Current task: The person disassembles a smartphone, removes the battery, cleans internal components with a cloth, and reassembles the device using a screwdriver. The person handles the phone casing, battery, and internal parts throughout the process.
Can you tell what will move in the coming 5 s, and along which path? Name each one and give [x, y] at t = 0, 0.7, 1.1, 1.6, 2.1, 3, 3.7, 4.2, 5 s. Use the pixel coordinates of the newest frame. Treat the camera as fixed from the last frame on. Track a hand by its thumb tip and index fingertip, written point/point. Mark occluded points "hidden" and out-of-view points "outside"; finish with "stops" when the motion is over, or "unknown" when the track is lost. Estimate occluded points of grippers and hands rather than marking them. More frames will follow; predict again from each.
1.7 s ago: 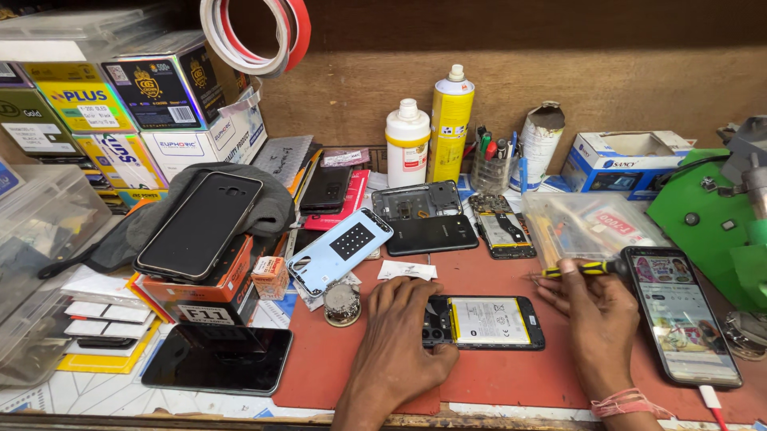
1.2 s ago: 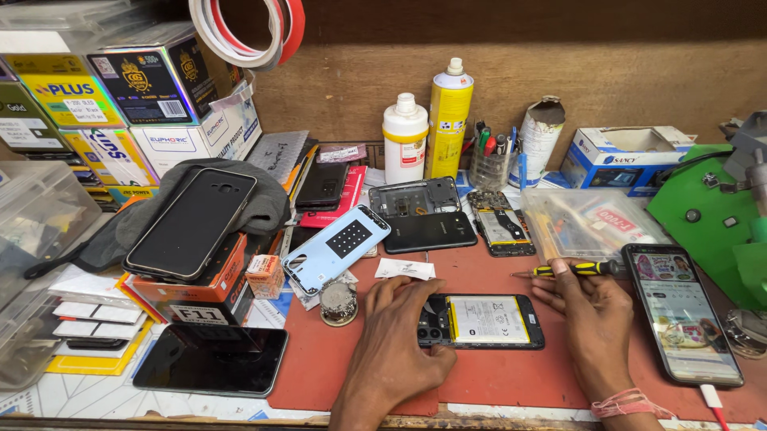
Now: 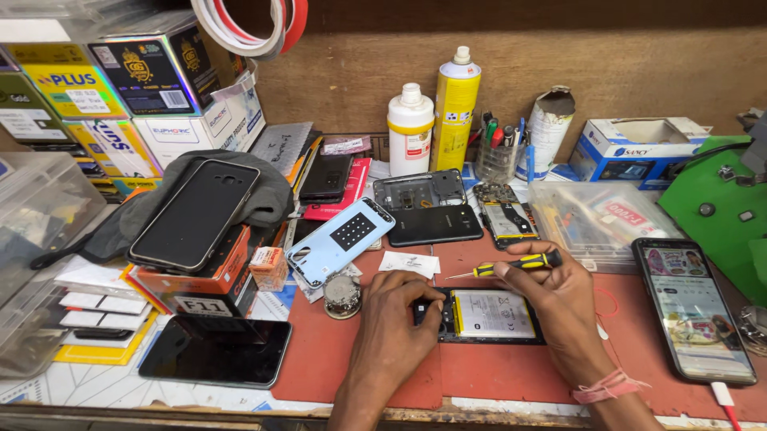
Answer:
yellow and black screwdriver: [513, 266] [509, 273] [510, 271] [507, 272] [511, 272] [523, 265] [534, 262] [509, 263] [507, 264]
right hand: [503, 268]/[511, 250] [498, 275]/[521, 255] [501, 272]/[523, 257] [499, 271]/[519, 256] [500, 270]/[522, 259] [515, 264]/[537, 253] [531, 259]/[566, 236] [494, 275]/[531, 232] [492, 277]/[527, 233]

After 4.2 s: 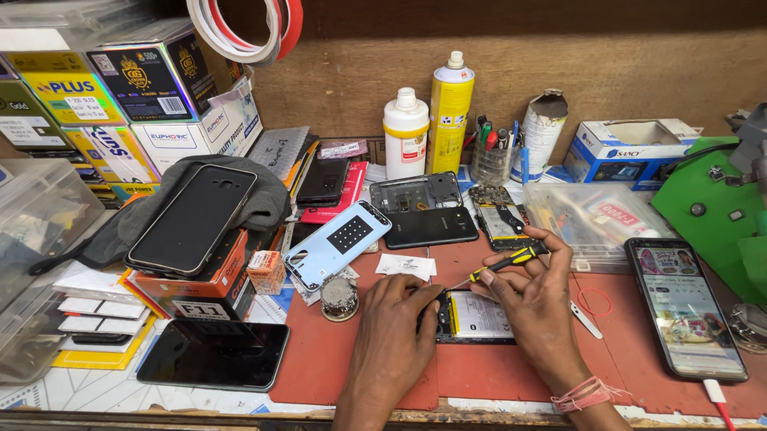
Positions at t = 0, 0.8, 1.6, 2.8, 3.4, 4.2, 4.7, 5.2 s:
yellow and black screwdriver: [503, 263] [501, 264] [461, 252] [453, 247] [448, 246] [453, 254] [443, 250] [454, 250]
left hand: [432, 307]/[436, 289] [431, 306]/[435, 290] [434, 306]/[435, 286] [447, 329]/[429, 279] [460, 353]/[411, 257] [456, 350]/[410, 259] [459, 352]/[414, 258] [459, 353]/[415, 263]
right hand: [489, 275]/[525, 232] [487, 277]/[521, 233] [451, 273]/[462, 197] [441, 261]/[443, 200] [431, 263]/[433, 206] [438, 271]/[445, 217] [432, 270]/[434, 209] [431, 261]/[456, 211]

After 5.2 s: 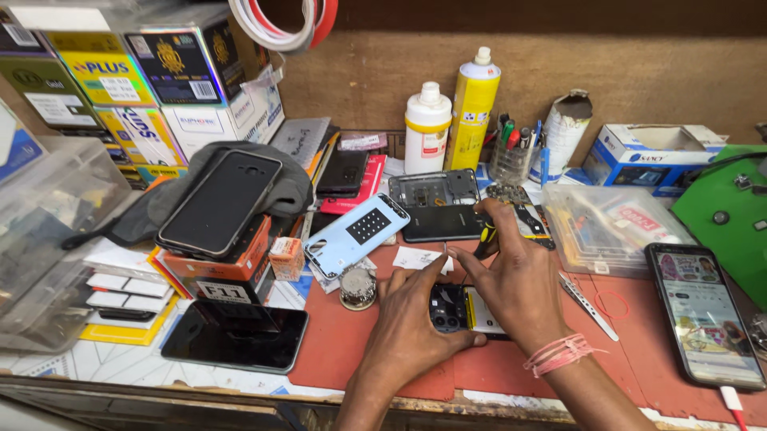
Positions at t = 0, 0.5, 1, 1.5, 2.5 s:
yellow and black screwdriver: [482, 245] [479, 246] [481, 240] [485, 248] [530, 260]
left hand: [482, 346]/[442, 256] [482, 346]/[442, 255] [480, 348]/[438, 257] [483, 345]/[440, 256] [391, 305]/[367, 275]
right hand: [458, 255]/[486, 207] [459, 263]/[474, 203] [465, 259]/[477, 195] [461, 257]/[481, 206] [510, 265]/[555, 231]

